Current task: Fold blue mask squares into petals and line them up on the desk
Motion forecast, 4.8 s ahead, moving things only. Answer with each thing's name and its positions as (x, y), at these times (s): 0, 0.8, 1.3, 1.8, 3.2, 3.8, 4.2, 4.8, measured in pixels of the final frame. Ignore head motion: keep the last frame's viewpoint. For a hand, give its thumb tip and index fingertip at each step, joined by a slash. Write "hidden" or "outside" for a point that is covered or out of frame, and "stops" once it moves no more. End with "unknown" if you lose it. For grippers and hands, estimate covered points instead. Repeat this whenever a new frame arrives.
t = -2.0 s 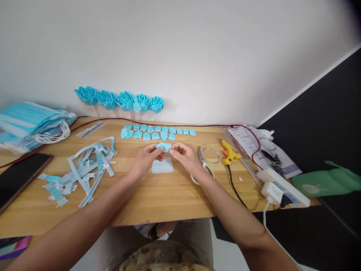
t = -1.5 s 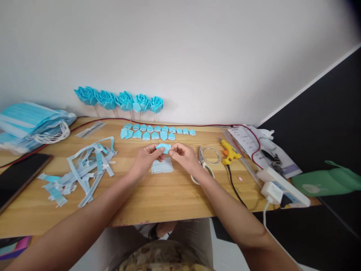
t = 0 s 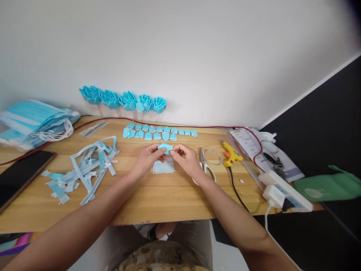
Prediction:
blue mask square petal: (165, 148) (167, 147) (168, 150) (169, 157) (170, 152) (171, 153) (169, 152) (165, 152)
left hand: (167, 149)/(166, 152) (170, 149)/(168, 153) (172, 154)/(169, 157) (176, 158)/(171, 163) (174, 156)/(171, 160) (173, 155)/(169, 160) (173, 154)/(168, 159) (171, 152)/(166, 157)
right hand: (171, 152)/(173, 155) (171, 153)/(174, 156) (174, 149)/(172, 150) (173, 155)/(169, 155) (173, 153)/(169, 143) (173, 154)/(169, 142) (172, 151)/(170, 147) (174, 152)/(165, 149)

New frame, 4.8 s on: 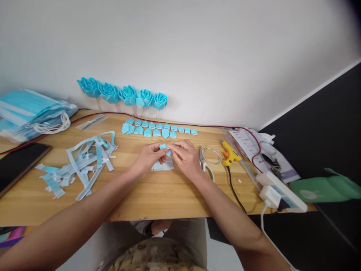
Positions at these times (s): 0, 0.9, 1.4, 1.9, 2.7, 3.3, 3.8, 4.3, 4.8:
right hand: (173, 150)/(165, 146) (172, 147)/(172, 147) (174, 148)/(168, 146) (175, 149)/(165, 145) (177, 142)/(172, 150) (171, 149)/(173, 151) (171, 149)/(174, 153) (173, 146)/(174, 151) (176, 144)/(174, 153)

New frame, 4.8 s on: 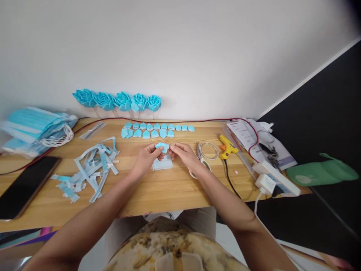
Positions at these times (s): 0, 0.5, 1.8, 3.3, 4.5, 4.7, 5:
blue mask square petal: (162, 148) (163, 149) (168, 154) (163, 149) (165, 146) (163, 146) (163, 148)
left hand: (165, 147)/(163, 153) (166, 149)/(165, 154) (171, 155)/(167, 160) (166, 148)/(163, 155) (164, 146)/(165, 152) (167, 150)/(165, 154) (164, 147)/(162, 154)

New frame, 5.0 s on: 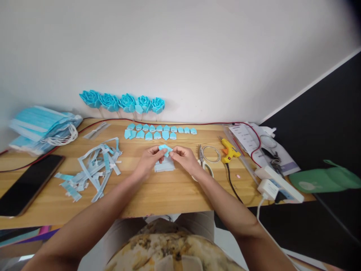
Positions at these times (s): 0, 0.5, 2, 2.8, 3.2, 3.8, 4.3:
right hand: (170, 152)/(174, 158) (172, 152)/(176, 158) (211, 153)/(207, 151) (207, 154)/(204, 155) (203, 152)/(199, 150) (177, 154)/(172, 154) (175, 155)/(170, 154)

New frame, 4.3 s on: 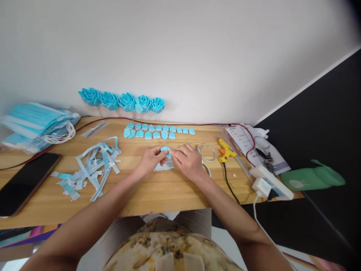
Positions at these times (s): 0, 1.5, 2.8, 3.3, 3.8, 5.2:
right hand: (175, 154)/(170, 153) (172, 154)/(168, 141) (174, 150)/(170, 142) (173, 153)/(169, 144) (203, 143)/(199, 138) (201, 144)/(199, 149)

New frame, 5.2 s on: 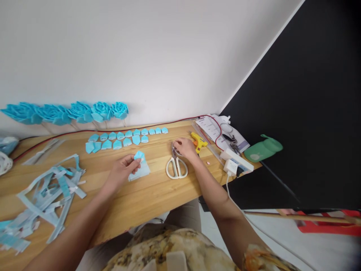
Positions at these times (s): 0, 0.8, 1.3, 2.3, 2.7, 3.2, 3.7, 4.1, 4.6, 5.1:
blue mask square petal: (139, 157) (140, 157) (140, 157) (158, 174) hidden hidden hidden (158, 193) (149, 156) (142, 156)
white-handled scissors: (176, 163) (176, 163) (176, 163) (176, 163) (176, 164) (176, 166) (173, 169) (168, 171) (162, 164) (162, 164)
left hand: (142, 159)/(138, 166) (142, 159)/(138, 165) (142, 159)/(139, 166) (158, 175)/(157, 178) unknown
right hand: (174, 142)/(174, 146) (171, 143)/(174, 147) (174, 143)/(175, 146) (176, 141)/(175, 143) (173, 142)/(173, 146) (184, 156)/(181, 157) (177, 165)/(176, 164) (174, 169)/(173, 168) (168, 147)/(164, 148) (151, 148)/(146, 148)

